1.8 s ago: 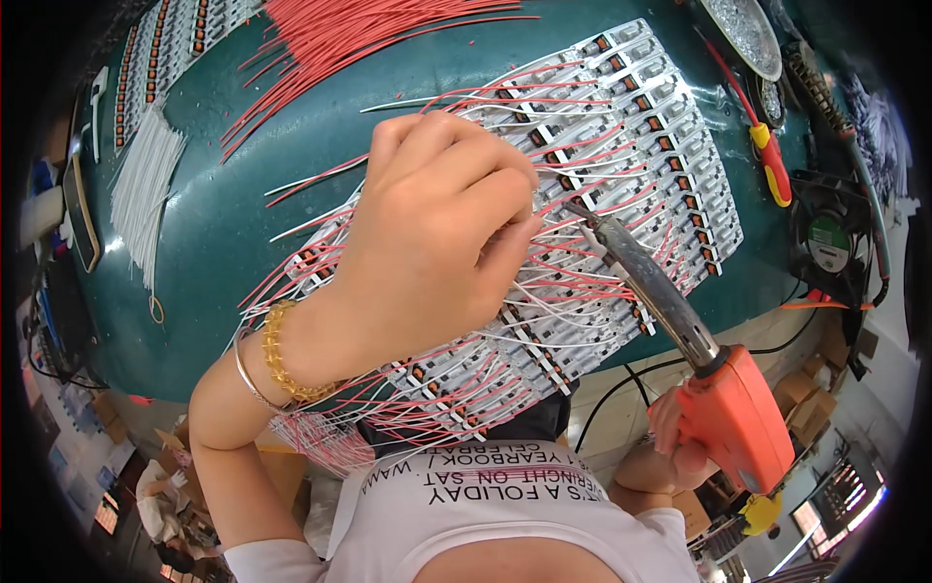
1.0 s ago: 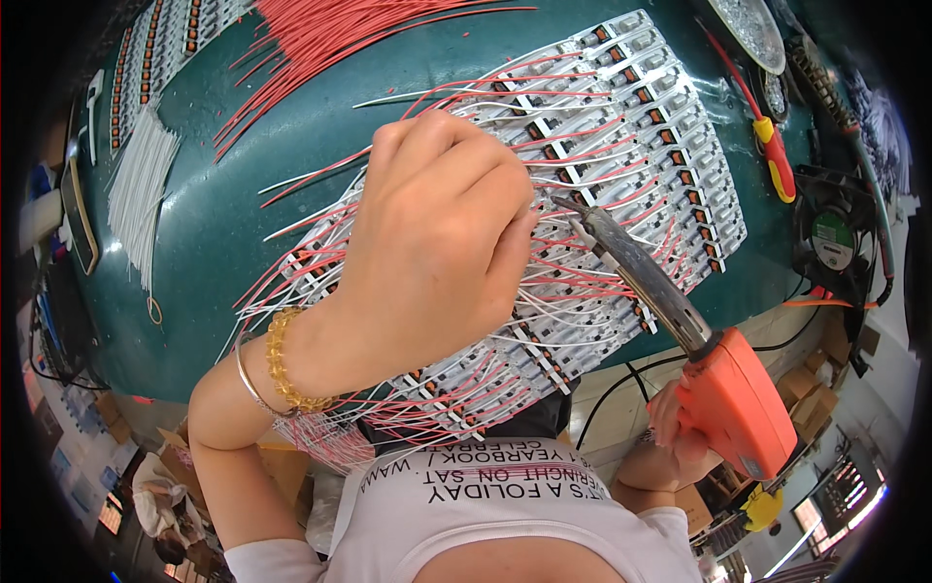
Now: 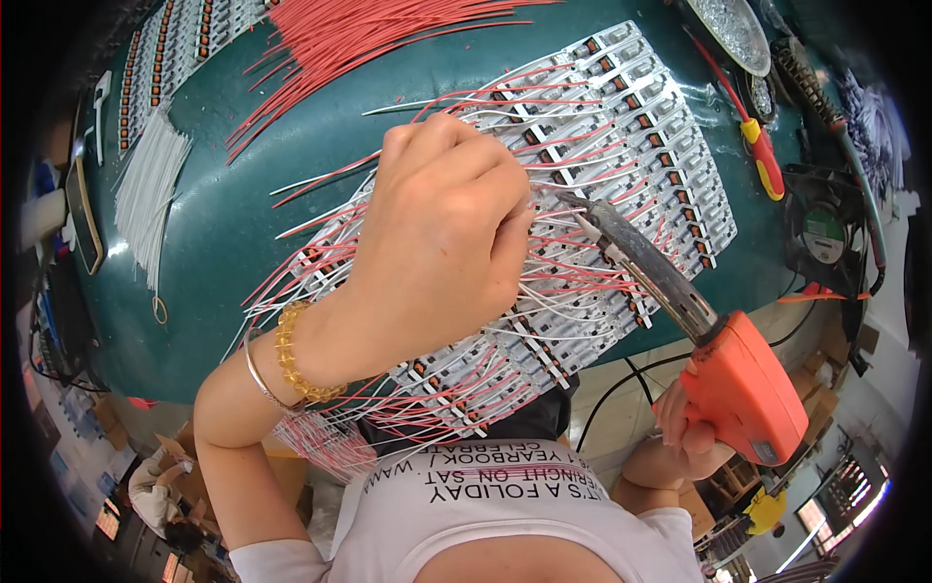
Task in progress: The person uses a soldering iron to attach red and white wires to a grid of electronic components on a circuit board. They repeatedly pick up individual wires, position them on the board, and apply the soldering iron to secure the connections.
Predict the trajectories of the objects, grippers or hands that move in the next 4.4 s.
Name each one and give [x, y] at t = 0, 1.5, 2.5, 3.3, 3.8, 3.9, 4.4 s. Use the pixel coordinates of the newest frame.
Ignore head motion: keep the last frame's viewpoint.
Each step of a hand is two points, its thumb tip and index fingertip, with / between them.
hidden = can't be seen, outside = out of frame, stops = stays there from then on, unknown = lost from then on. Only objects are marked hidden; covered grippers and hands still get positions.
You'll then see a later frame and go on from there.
orange soldering gun: [717, 347] [784, 355] [755, 385] [699, 379] [697, 380] [704, 381] [716, 379]
left hand: [512, 212]/[505, 220] [530, 289]/[549, 281] [507, 256]/[515, 254] [503, 234]/[499, 233] [505, 234]/[504, 237] [507, 234]/[505, 237] [512, 247]/[510, 251]
right hand: [698, 442]/[713, 354] [740, 439]/[748, 346] [711, 474]/[712, 371] [665, 460]/[667, 380] [646, 464]/[638, 413] [659, 467]/[649, 401] [683, 459]/[675, 377]

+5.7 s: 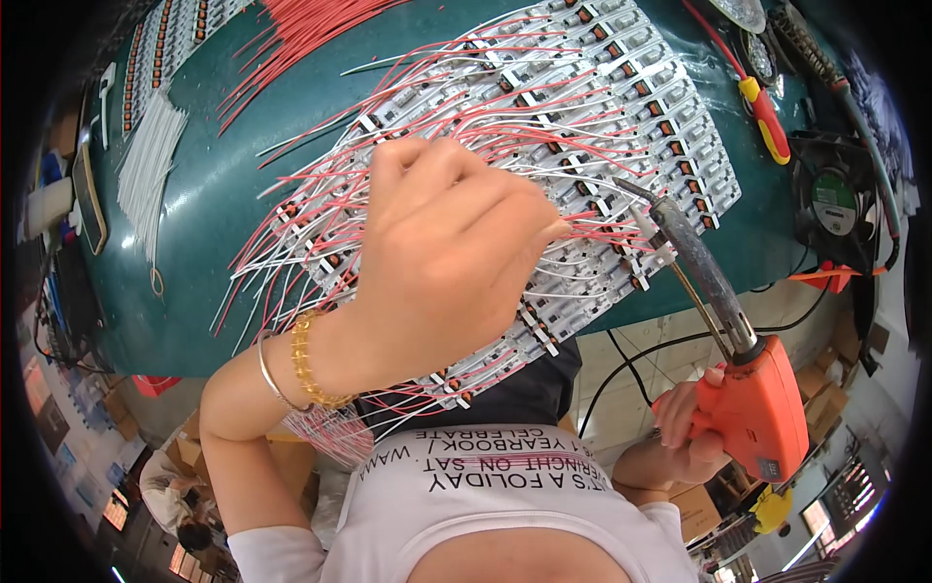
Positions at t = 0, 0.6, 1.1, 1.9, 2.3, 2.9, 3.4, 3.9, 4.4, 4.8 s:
orange soldering gun: [750, 364] [712, 360] [737, 369] [753, 407] [693, 379] [700, 393] [684, 373] [687, 380] [700, 395] [677, 386]
left hand: [524, 226]/[532, 224] [515, 224]/[515, 227] [511, 222]/[507, 226] [532, 252]/[539, 250] [533, 238]/[526, 246] [537, 240]/[531, 245] [531, 226]/[524, 240] [531, 230]/[525, 246] [539, 244]/[539, 247] [540, 251]/[544, 253]
right hand: [699, 469]/[698, 360] [701, 424]/[692, 395] [731, 423]/[714, 379] [708, 489]/[710, 384] [655, 463]/[666, 380] [653, 459]/[641, 426] [653, 457]/[638, 408] [639, 464]/[633, 428] [664, 468]/[666, 377] [638, 456]/[630, 428]

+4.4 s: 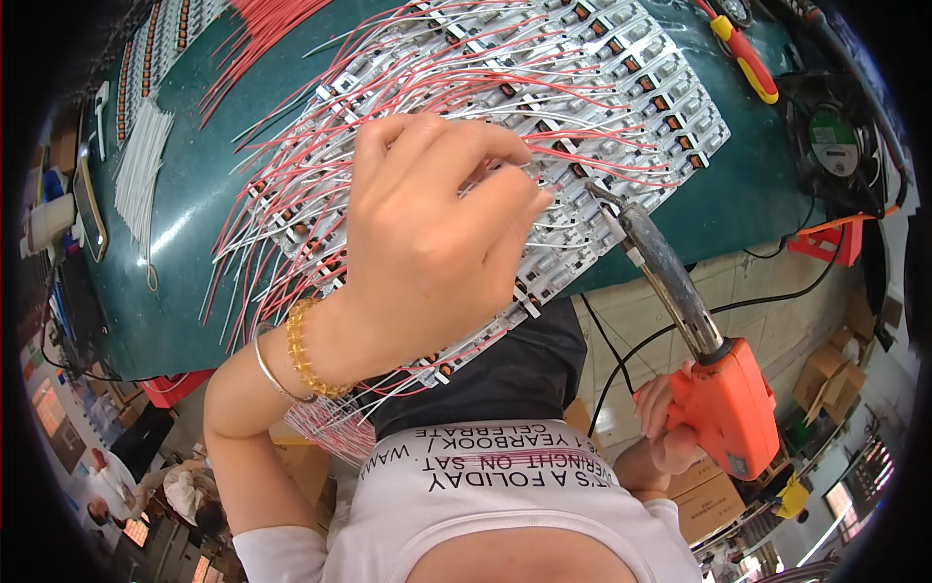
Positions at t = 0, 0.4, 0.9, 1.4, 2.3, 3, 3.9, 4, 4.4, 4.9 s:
orange soldering gun: [717, 367] [691, 361] [720, 368] [743, 322] [720, 383] [693, 368] [708, 371] [710, 373] [717, 375] [690, 379]
left hand: [519, 201]/[517, 201] [521, 210]/[523, 209] [523, 213]/[526, 210] outside [528, 248]/[525, 260] [541, 236]/[530, 257] [540, 235]/[528, 258] [540, 234]/[528, 256] [541, 233]/[533, 251] [545, 240]/[548, 259]
right hand: [680, 451]/[678, 351] [651, 440]/[642, 411] [678, 448]/[674, 357] [698, 404]/[703, 311] [682, 459]/[683, 356] [647, 439]/[644, 416] [667, 448]/[674, 356] [673, 448]/[676, 350] [682, 454]/[678, 354] [657, 449]/[649, 421]

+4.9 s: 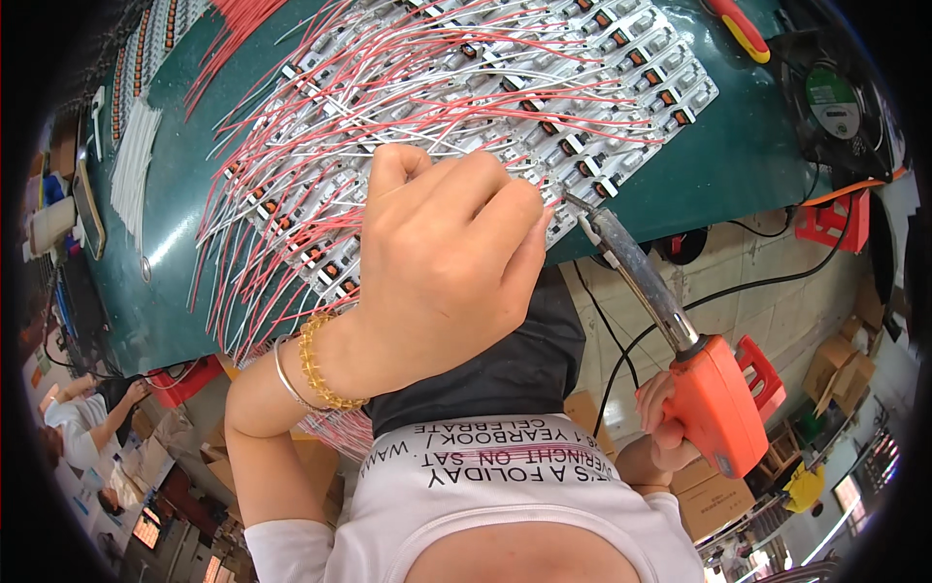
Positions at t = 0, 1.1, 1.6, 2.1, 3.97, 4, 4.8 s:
orange soldering gun: [695, 361] [722, 368] [711, 377] [691, 374] [803, 282] [803, 278] [843, 191]
circuit board panel with red and white wires: [463, 105] [463, 105] [463, 105] [463, 105] [469, 140] [466, 146] [252, 278]
left hand: [519, 209]/[520, 226] [523, 226]/[525, 225] [537, 230]/[542, 234] [533, 229]/[538, 232] [414, 20]/[374, 18] [417, 27]/[377, 19] [153, 387]/[145, 347]
right hand: [659, 439]/[652, 409] [681, 448]/[686, 343] [677, 457]/[665, 403] [650, 436]/[648, 415] [766, 343]/[753, 272] [767, 339]/[753, 270] [828, 205]/[795, 220]

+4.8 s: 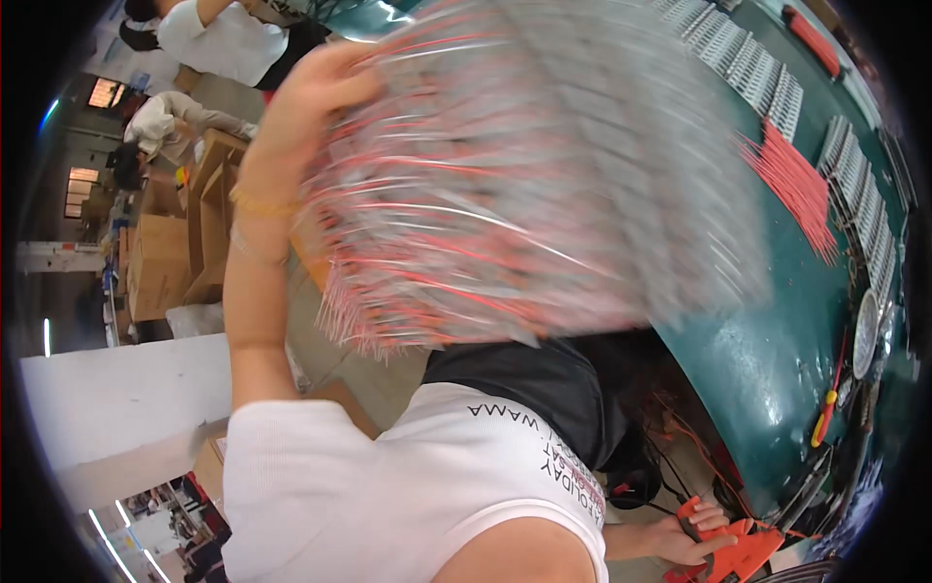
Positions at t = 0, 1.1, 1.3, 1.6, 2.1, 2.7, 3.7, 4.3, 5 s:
orange soldering gun: [754, 542] [745, 543] [763, 526] [749, 528] [760, 525] [758, 527] outside [740, 514] [766, 486]
circuit board panel with red and white wires: [539, 182] [399, 222] stops
white circuit board panel: [735, 58] [735, 58] [735, 58] [674, 29] [671, 34] [678, 26] [688, 271] [727, 349] [735, 348]
left hand: [385, 89]/[410, 71] [287, 109]/[281, 103] [593, 20]/outside outside outside outside [595, 197]/[591, 151] [575, 85]/[594, 56] [605, 34]/[608, 23]
right hand: [738, 541]/[713, 530] [724, 538]/[746, 502] [719, 544]/[742, 497] [712, 543]/[738, 497] [724, 539]/[747, 499] [724, 536]/[747, 497] outside/[705, 559] [675, 514]/[716, 476] [714, 509]/[736, 468]

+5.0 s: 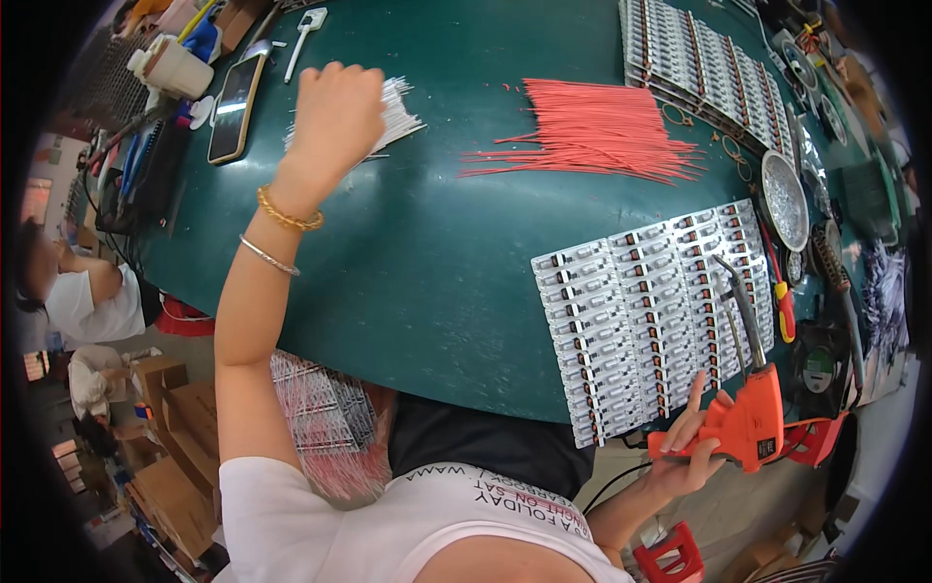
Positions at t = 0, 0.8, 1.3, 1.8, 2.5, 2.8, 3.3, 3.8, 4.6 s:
orange soldering gun: [756, 388] [765, 450] [746, 465] [680, 436] [661, 399] [690, 421] [669, 428] [669, 429] [670, 436]
small bunch of white wires: hidden [390, 111] [378, 113] [445, 276] [470, 300] stops
single white wire: hidden hidden hidden [501, 264] [521, 276] [525, 273] [536, 269] stops
left hand: [378, 108]/[375, 95] [376, 107]/[370, 107] [388, 166]/[389, 161] [504, 266]/[492, 262] [513, 272]/[500, 274] [510, 269]/[496, 273] [518, 286]/[512, 283] [517, 284]/[510, 284] [520, 305]/[515, 301]
right hand: [721, 438]/[722, 387] [716, 497]/[734, 437] [692, 516]/[711, 452] [632, 513]/[662, 429] [625, 483]/[651, 423] [633, 513]/[654, 426] [614, 510]/[649, 444] [611, 505]/[650, 440] [626, 516]/[645, 440]

